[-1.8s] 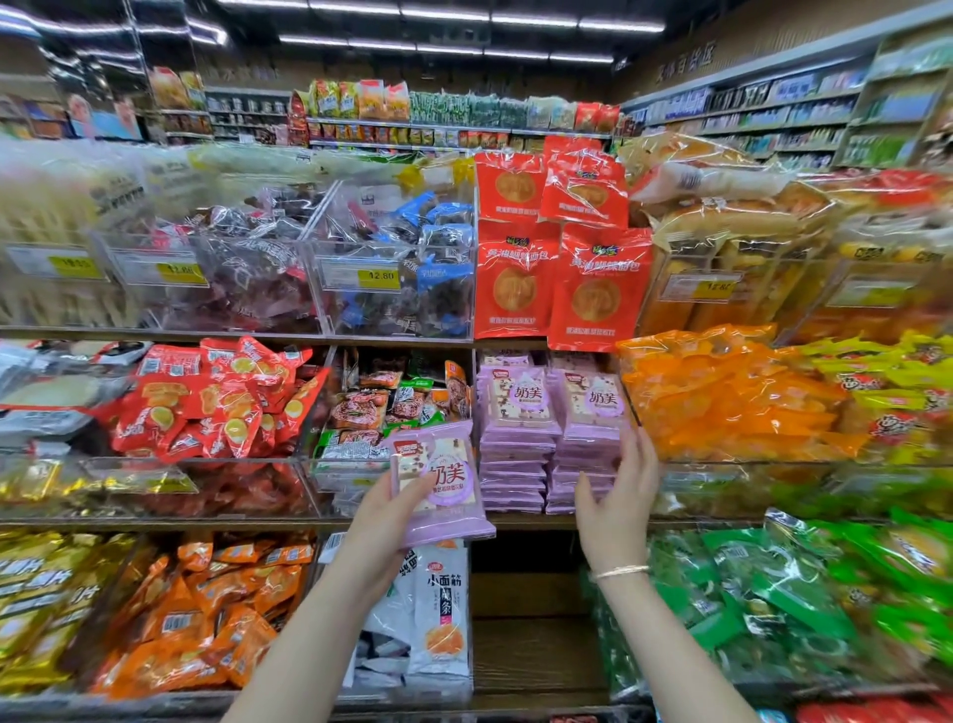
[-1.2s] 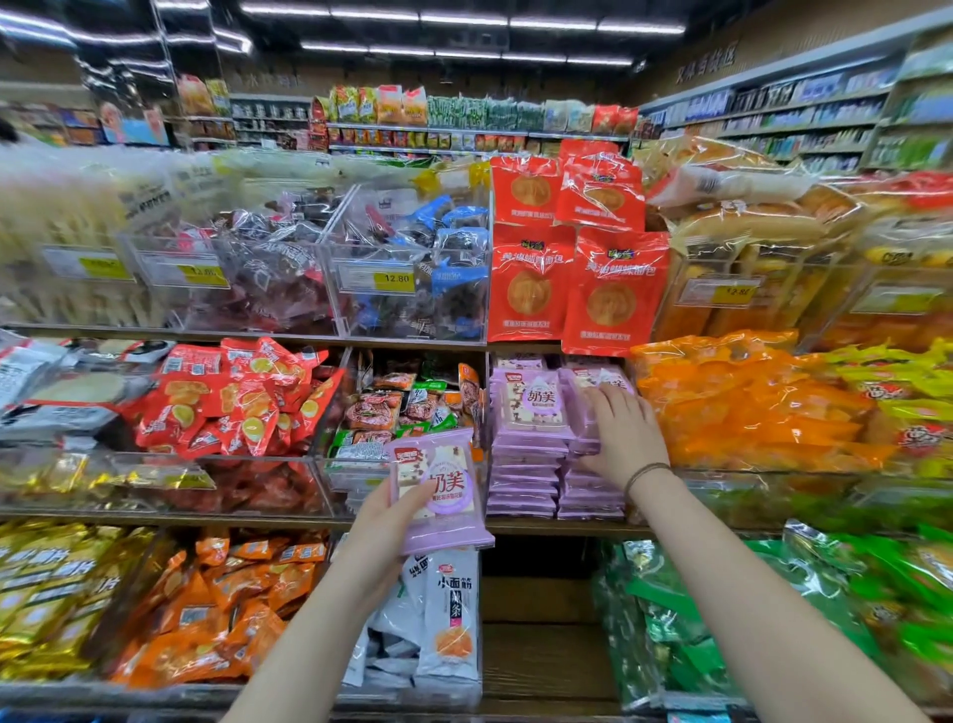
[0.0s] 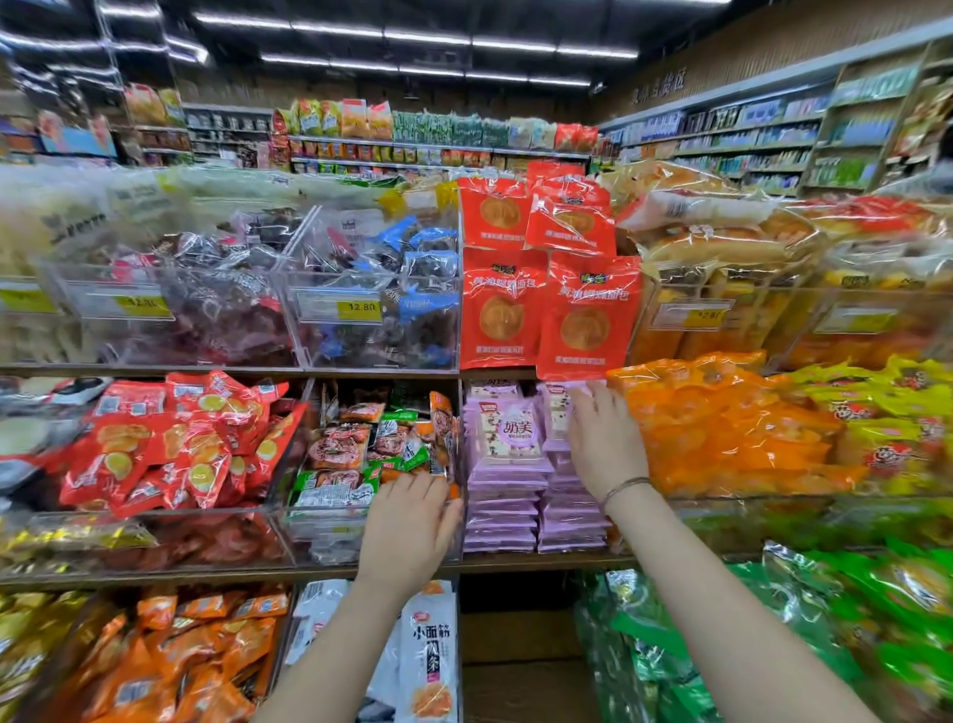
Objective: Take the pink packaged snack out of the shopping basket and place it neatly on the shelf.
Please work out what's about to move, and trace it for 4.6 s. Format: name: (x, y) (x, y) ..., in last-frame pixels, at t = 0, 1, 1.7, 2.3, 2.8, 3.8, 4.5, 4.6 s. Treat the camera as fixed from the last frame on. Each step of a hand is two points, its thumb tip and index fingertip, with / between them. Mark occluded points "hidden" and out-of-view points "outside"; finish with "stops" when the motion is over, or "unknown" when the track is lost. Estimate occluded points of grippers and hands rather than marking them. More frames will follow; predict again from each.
small bunch of pink snack packets: (566, 411) (587, 416) stops
left hand: (455, 494)/(444, 506) (445, 518)/(442, 499) outside outside outside outside outside outside
right hand: (574, 416)/(572, 390) (555, 490)/(581, 416) outside outside outside outside outside outside

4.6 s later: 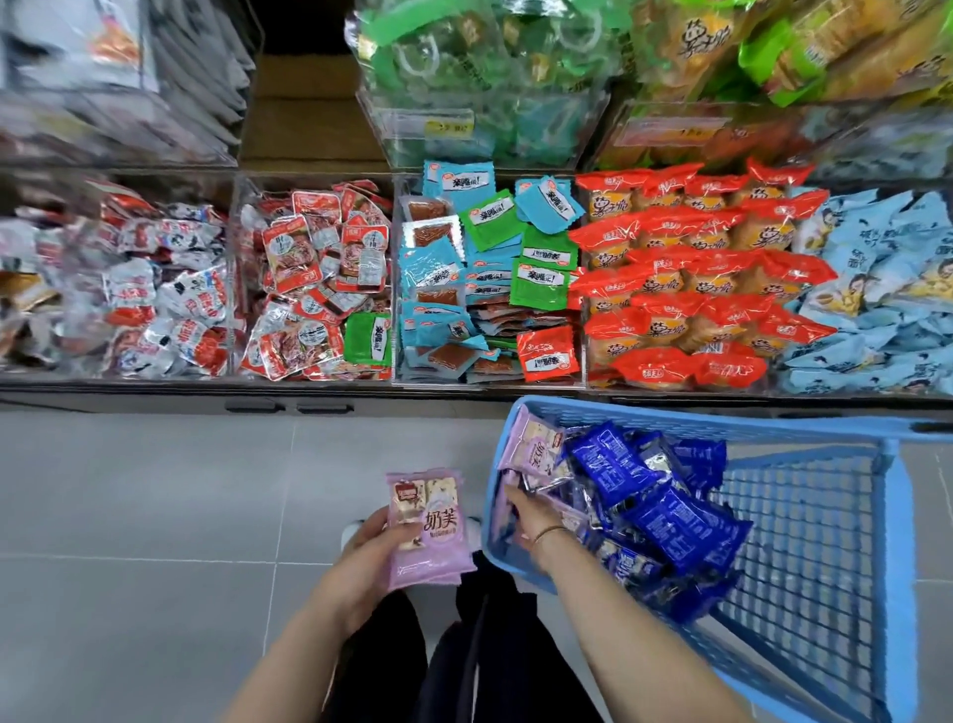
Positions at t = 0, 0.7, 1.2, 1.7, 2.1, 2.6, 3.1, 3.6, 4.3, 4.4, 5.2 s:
pink snack packet: (503, 507) (517, 497) (355, 466) (185, 307) outside outside outside outside outside stops
pink snack packet: (427, 523) (437, 512) (302, 474) (5, 326) outside outside outside outside outside outside outside
pink snack packet: (430, 541) (443, 533) (308, 495) (22, 354) outside outside outside outside outside outside outside
left hand: (420, 537)/(430, 513) (433, 522)/(436, 503) (318, 499)/(338, 452) outside/(35, 326) outside outside outside outside outside outside outside
right hand: (501, 488)/(498, 503) (530, 513)/(517, 482) (366, 471)/(401, 409) (235, 327)/(229, 322) outside outside outside outside outside outside outside

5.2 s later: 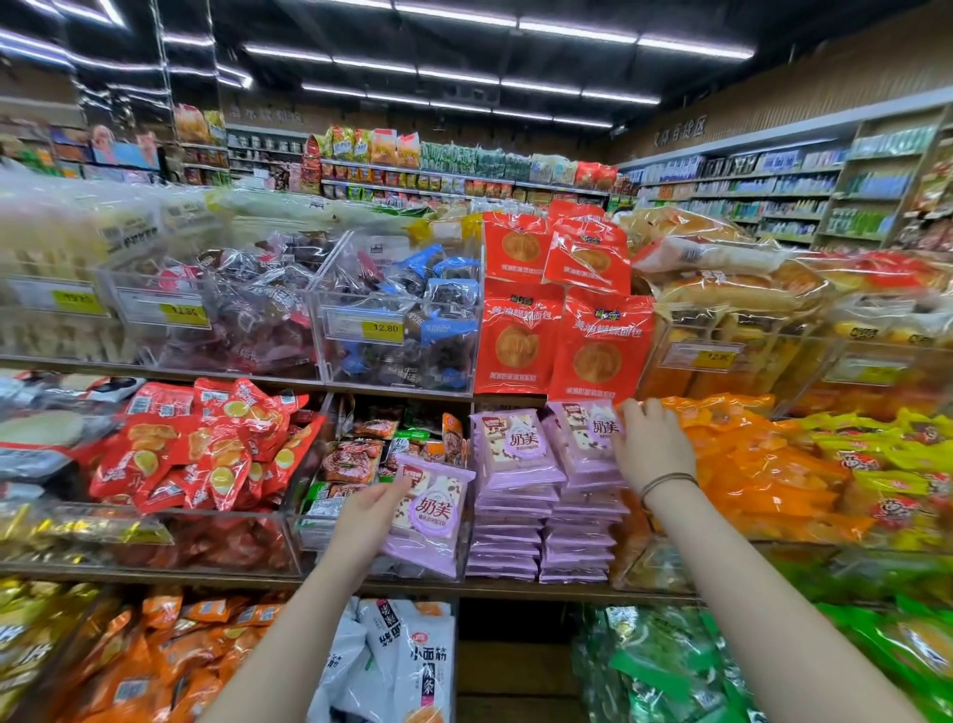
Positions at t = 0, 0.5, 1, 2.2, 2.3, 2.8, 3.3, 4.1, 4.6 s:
pink snack packet: (426, 513) (426, 513) (427, 513) (511, 427) (511, 427) (511, 422) (517, 425) hidden hidden
left hand: (411, 476)/(414, 485) (414, 476)/(413, 488) (412, 474)/(414, 483) (499, 474)/(482, 461) (509, 477)/(484, 467) (508, 497)/(488, 468) (498, 496)/(468, 457) outside outside
right hand: (618, 430)/(622, 411) (573, 501)/(571, 399) (578, 500)/(571, 393) (520, 455)/(516, 414) (519, 449)/(511, 412) (517, 469)/(513, 399) (517, 481)/(523, 395) outside unknown

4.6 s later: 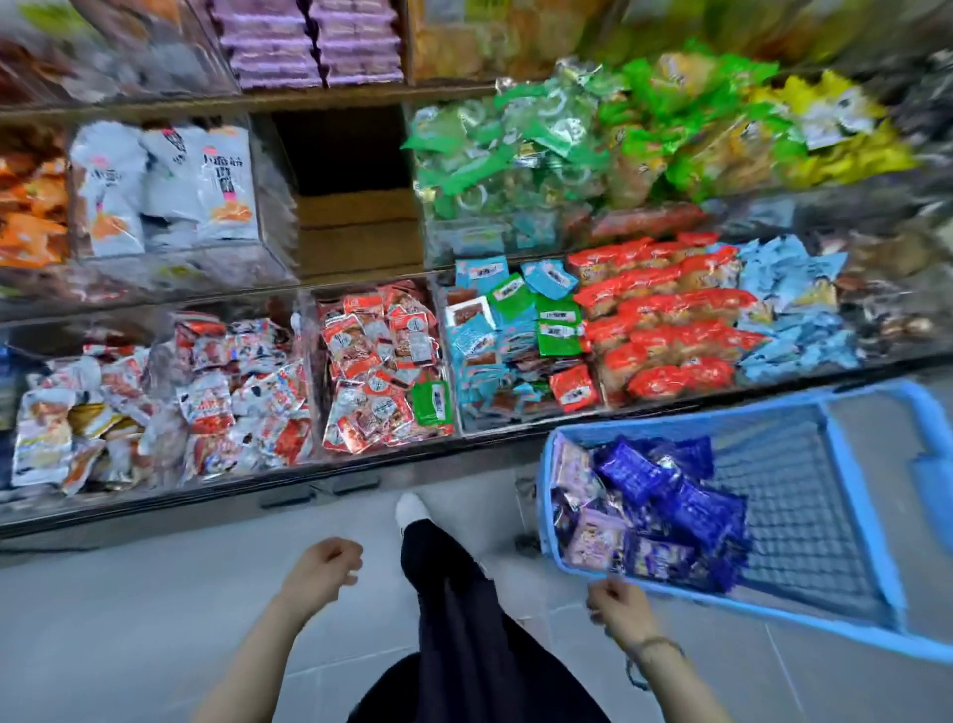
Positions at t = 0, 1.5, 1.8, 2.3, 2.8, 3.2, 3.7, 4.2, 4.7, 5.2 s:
pink snack packet: (596, 540) (605, 493) (541, 491) (517, 531) (564, 515) (580, 521) (588, 549) (559, 556) (568, 554) (522, 537)
pink snack packet: (572, 467) (572, 467) (568, 464) (587, 474) (597, 536) (593, 529) (578, 540) (542, 552) (552, 548) (509, 526)
blue snack packet: (701, 511) (701, 511) (701, 511) (701, 511) (701, 511) (701, 511) (701, 511) (688, 505) (702, 507) (575, 505)
left hand: (358, 550)/(362, 558) (599, 520)/(593, 487) (535, 510)/(533, 495) (511, 547)/(511, 529) (578, 507)/(566, 508) (539, 489)/(598, 497) (599, 544)/(582, 529) (560, 553)/(550, 543) (571, 548)/(556, 541) (535, 525)/(523, 516)
right hand: (599, 599)/(596, 608) (613, 500)/(609, 487) (574, 478)/(571, 458) (586, 473)/(604, 463) (588, 507)/(587, 477) (620, 530)/(610, 514) (593, 507)/(593, 490) (696, 522)/(714, 489) (700, 524)/(710, 512) (576, 503)/(565, 496)

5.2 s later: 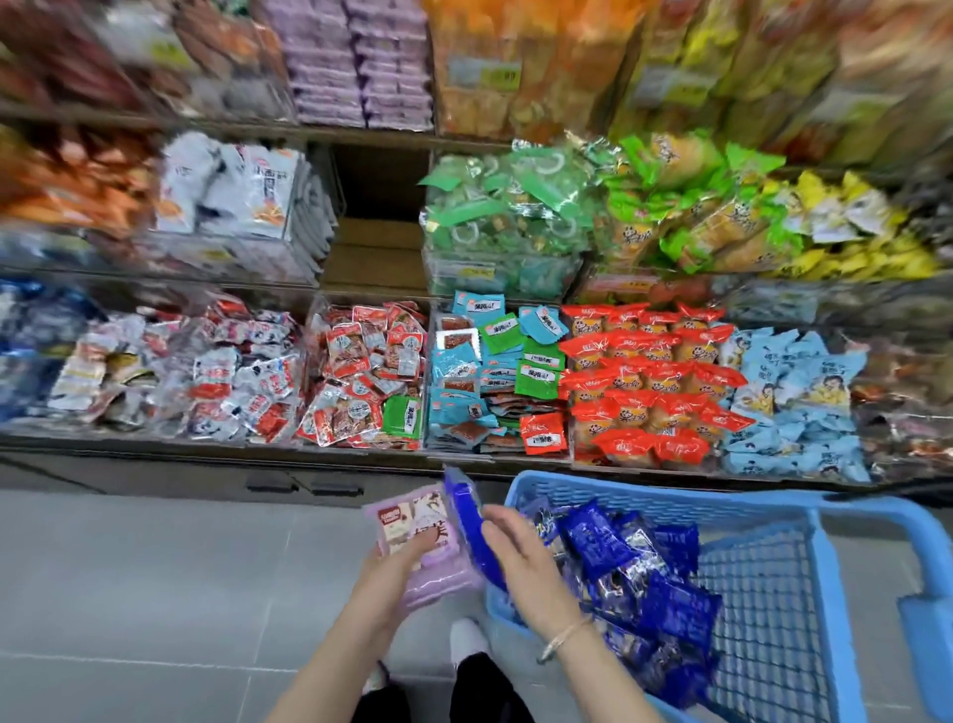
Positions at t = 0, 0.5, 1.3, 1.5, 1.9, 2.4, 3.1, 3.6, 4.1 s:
pink snack packet: (423, 550) (208, 523) (185, 301) (179, 278) (182, 232) (195, 219) (223, 194) (248, 82) outside
pink snack packet: (418, 538) (209, 507) (179, 295) (175, 272) (178, 227) (192, 215) (223, 184) (282, 58) outside
blue snack packet: (472, 526) (289, 474) (360, 286) (358, 275) (356, 263) (353, 224) (351, 212) stops
left hand: (439, 541)/(436, 533) (239, 505)/(271, 484) (199, 290)/(209, 298) (190, 270)/(201, 281) (184, 208)/(200, 248) (210, 219)/(196, 225) (233, 181)/(243, 200) (253, 76)/(283, 87) outside
right hand: (480, 527)/(470, 518) (303, 486)/(298, 469) (370, 296)/(380, 302) (366, 282)/(374, 288) (363, 288)/(383, 268) (348, 261)/(355, 232) (239, 193)/(250, 181) (299, 59)/(301, 39) outside

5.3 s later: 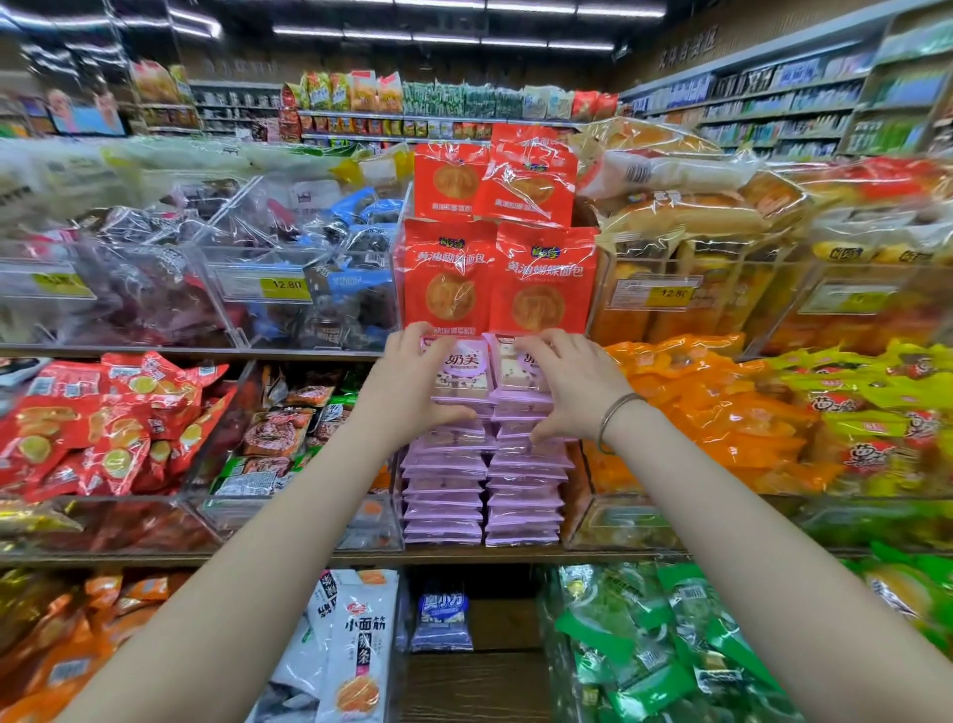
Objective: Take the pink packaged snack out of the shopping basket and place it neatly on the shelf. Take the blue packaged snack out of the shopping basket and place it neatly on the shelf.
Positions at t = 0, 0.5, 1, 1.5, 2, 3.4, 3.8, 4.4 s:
pink snack packet: (457, 368) (463, 366) (460, 376) (459, 371) (467, 394) hidden hidden hidden
pink snack packet: (524, 367) (522, 362) (527, 373) (527, 369) (546, 391) hidden hidden hidden
left hand: (476, 413)/(451, 338) (469, 435)/(455, 367) (484, 418)/(467, 379) (475, 436)/(470, 381) (451, 557)/(448, 542) outside outside outside
right hand: (524, 438)/(516, 338) (526, 431)/(521, 339) (516, 425)/(517, 346) (525, 434)/(512, 347) (551, 512)/(543, 460) outside outside outside

